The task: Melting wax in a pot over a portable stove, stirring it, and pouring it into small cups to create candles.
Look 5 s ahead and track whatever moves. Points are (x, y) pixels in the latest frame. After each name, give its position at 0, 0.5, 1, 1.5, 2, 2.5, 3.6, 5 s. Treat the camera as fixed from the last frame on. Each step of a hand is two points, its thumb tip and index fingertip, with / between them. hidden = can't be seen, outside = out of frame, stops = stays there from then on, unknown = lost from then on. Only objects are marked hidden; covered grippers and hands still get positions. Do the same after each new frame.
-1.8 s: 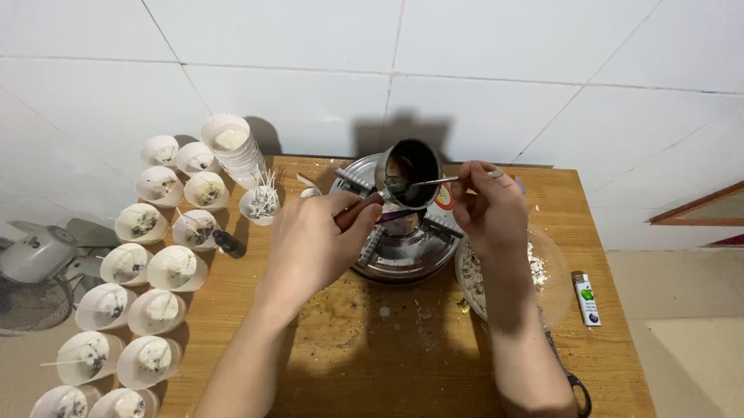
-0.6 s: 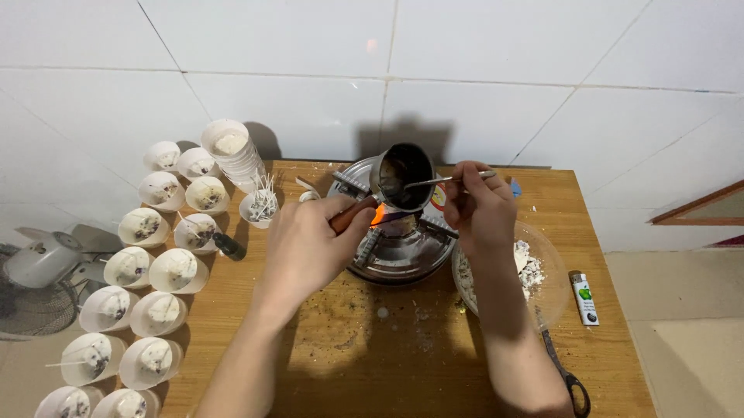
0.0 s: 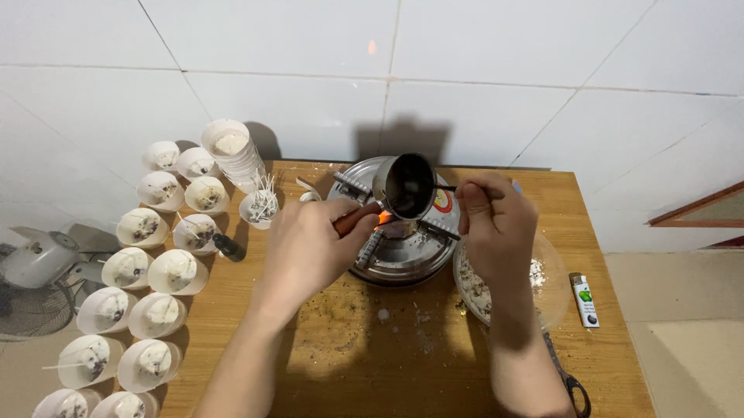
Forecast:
metal spoon: (445, 188) (445, 175) (443, 188) (438, 176) (437, 191) (443, 166) (450, 184) (439, 187)
left hand: (367, 221)/(361, 224) (365, 216)/(362, 218) (364, 218)/(361, 218) (364, 215)/(359, 214) (363, 214)/(358, 211) (366, 216)/(361, 213) (369, 222)/(364, 218) (368, 214)/(364, 208)
right hand: (471, 178)/(456, 196) (489, 167)/(471, 175) (469, 175)/(454, 194) (473, 171)/(455, 174) (465, 177)/(453, 181) (482, 172)/(465, 174) (480, 176)/(460, 190) (473, 171)/(465, 178)

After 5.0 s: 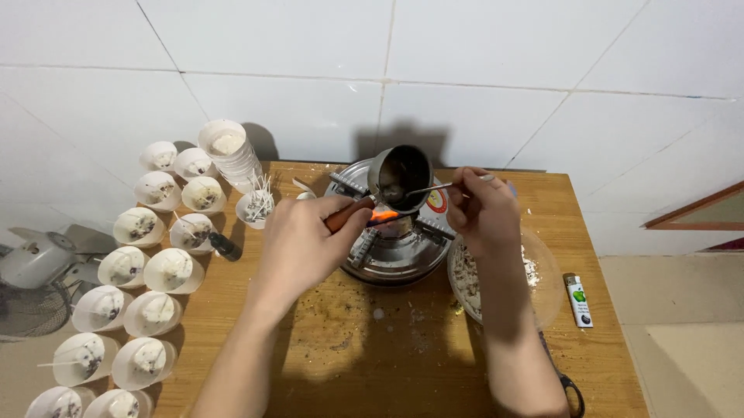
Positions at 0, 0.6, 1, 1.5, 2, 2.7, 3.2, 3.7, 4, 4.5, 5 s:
small metal pot with wooden handle: (400, 180) (402, 185) (404, 185) (402, 191) (404, 189) (409, 190) (408, 189) (404, 189) (405, 189) (417, 197) (412, 196)
metal spoon: (434, 188) (446, 188) (441, 182) (441, 198) (452, 178) (466, 194) (444, 190) (429, 200) (424, 196) (440, 195) (442, 192)
left hand: (363, 214)/(359, 208) (365, 219)/(361, 218) (362, 217)/(360, 218) (370, 227)/(362, 223) (365, 221)/(360, 224) (363, 223)/(365, 230) (359, 219)/(360, 231) (359, 218)/(363, 229) (363, 220)/(364, 230) (373, 222)/(377, 230) (373, 231)/(373, 239)
right hand: (467, 172)/(459, 179) (478, 180)/(460, 197) (484, 170)/(469, 176) (471, 181)/(457, 196) (496, 170)/(477, 179) (497, 205)/(473, 211) (469, 198)/(450, 207) (449, 194)/(436, 213) (449, 188)/(432, 199) (451, 195)/(445, 197) (460, 183)/(442, 196)

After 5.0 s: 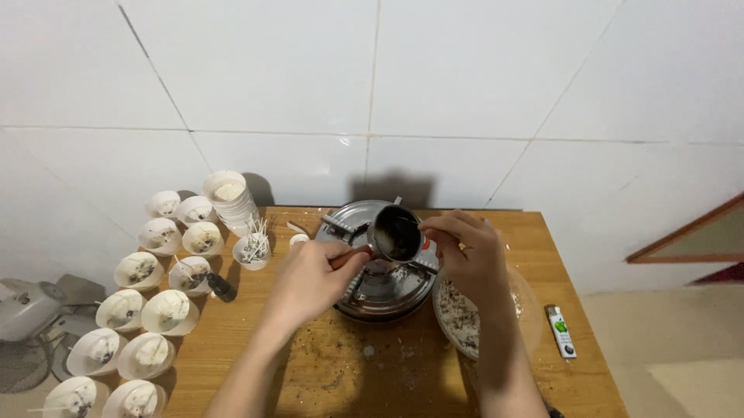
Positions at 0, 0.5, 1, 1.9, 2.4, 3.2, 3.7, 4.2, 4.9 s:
small metal pot with wooden handle: (394, 233) (398, 244) (390, 237) (392, 238) (391, 237) (392, 237) (396, 240) (384, 254) (382, 251)
left hand: (360, 266)/(361, 274) (363, 267)/(361, 273) (355, 261)/(352, 275) (355, 263)/(355, 269) (355, 262)/(356, 270) (352, 259)/(354, 264) (353, 264)/(356, 270) (350, 294)/(352, 297) (356, 279)/(344, 311)
right hand: (433, 220)/(419, 232) (435, 223)/(422, 232) (438, 225)/(425, 236) (442, 222)/(433, 234) (438, 221)/(428, 230) (437, 220)/(427, 232) (441, 227)/(432, 239) (435, 239)/(426, 248) (428, 236)/(417, 239)

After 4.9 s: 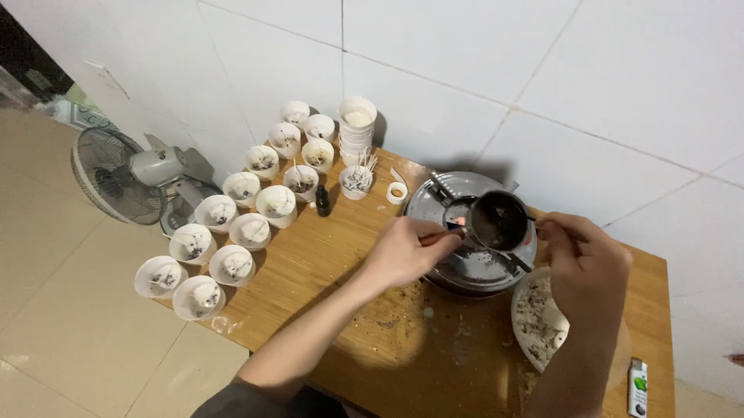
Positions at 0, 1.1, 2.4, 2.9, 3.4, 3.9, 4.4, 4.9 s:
small metal pot with wooden handle: (496, 222) (485, 230) (471, 228) (462, 231) (365, 268) (368, 255) stops
metal spoon: (530, 217) (516, 222) (502, 243) (494, 241) (378, 269) (374, 277) stops
left hand: (457, 239)/(436, 262) (446, 252)/(437, 261) (431, 250)/(434, 248) (420, 252)/(427, 257) (340, 309)/(351, 309) (378, 327)/(351, 284) (423, 358)/(383, 300) (579, 356)/(599, 232)
right hand: (553, 226)/(540, 224) (537, 226)/(522, 227) (518, 237)/(510, 235) (504, 238)/(493, 239) (377, 279)/(383, 268) (510, 271)/(518, 307) (636, 305)/(639, 253) (441, 305)/(438, 284)

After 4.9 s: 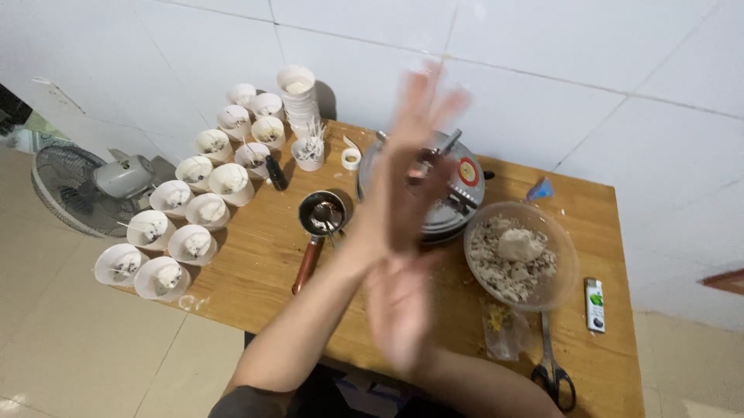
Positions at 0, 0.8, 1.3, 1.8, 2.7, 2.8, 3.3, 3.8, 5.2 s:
white paper cup with wax and wick: (266, 107) (266, 107) (266, 107) (266, 107) (266, 107) (266, 107) (266, 105) (267, 104) (221, 32)
left hand: (451, 214)/(453, 100) (402, 178)/(415, 90) (522, 225)/(459, 139) (369, 193)/(388, 187) (252, 135)/(264, 140) (218, 102)/(231, 106) (266, 110)/(261, 80) (272, 119)/(270, 103) (237, 44)/(216, 12)
right hand: (400, 254)/(393, 232) (449, 260)/(433, 177) (459, 291)/(442, 276) (337, 245)/(337, 214) (403, 202)/(406, 212) (466, 210)/(458, 237) (398, 214)/(465, 103) (585, 190)/(564, 211) (394, 173)/(430, 124)

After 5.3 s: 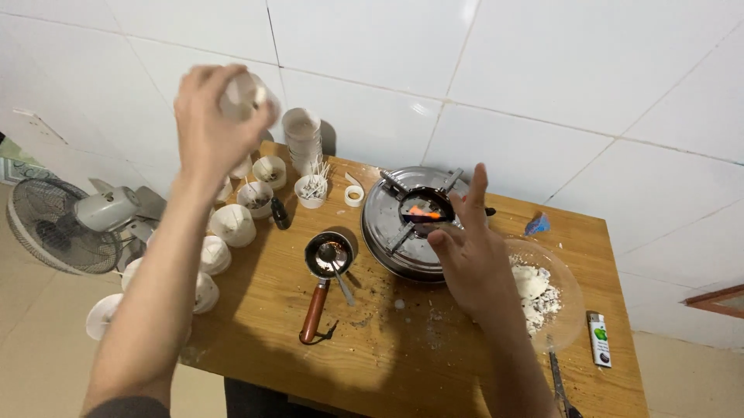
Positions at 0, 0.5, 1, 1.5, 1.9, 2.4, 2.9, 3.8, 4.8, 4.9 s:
small metal pot with wooden handle: (328, 254) (328, 254) (328, 254) (328, 254) (328, 254) (328, 254) (328, 254) (333, 253) (362, 269) (364, 270)
metal spoon: (338, 276) (338, 276) (338, 276) (338, 276) (338, 276) (338, 276) (338, 276) (338, 276) (381, 260) (387, 270)
white paper cup with wax and wick: (244, 95) (389, 241) (389, 278) (391, 278) (401, 279) (401, 279) (396, 292) (387, 323) stops
left hand: (265, 107)/(248, 74) (411, 262)/(395, 193) (383, 308)/(370, 242) (395, 282)/(380, 253) (403, 281)/(389, 253) (406, 289)/(386, 252) (412, 319)/(371, 268) (324, 304)/(326, 311) (335, 330)/(339, 319) (336, 333)/(339, 321)
right hand: (422, 230)/(474, 165) (396, 258)/(394, 203) (389, 305)/(388, 237) (389, 284)/(387, 280) (398, 269)/(396, 270) (400, 277)/(399, 275) (392, 332)/(392, 250) (398, 304)/(380, 267) (401, 264)/(389, 264) (406, 265)/(394, 265)

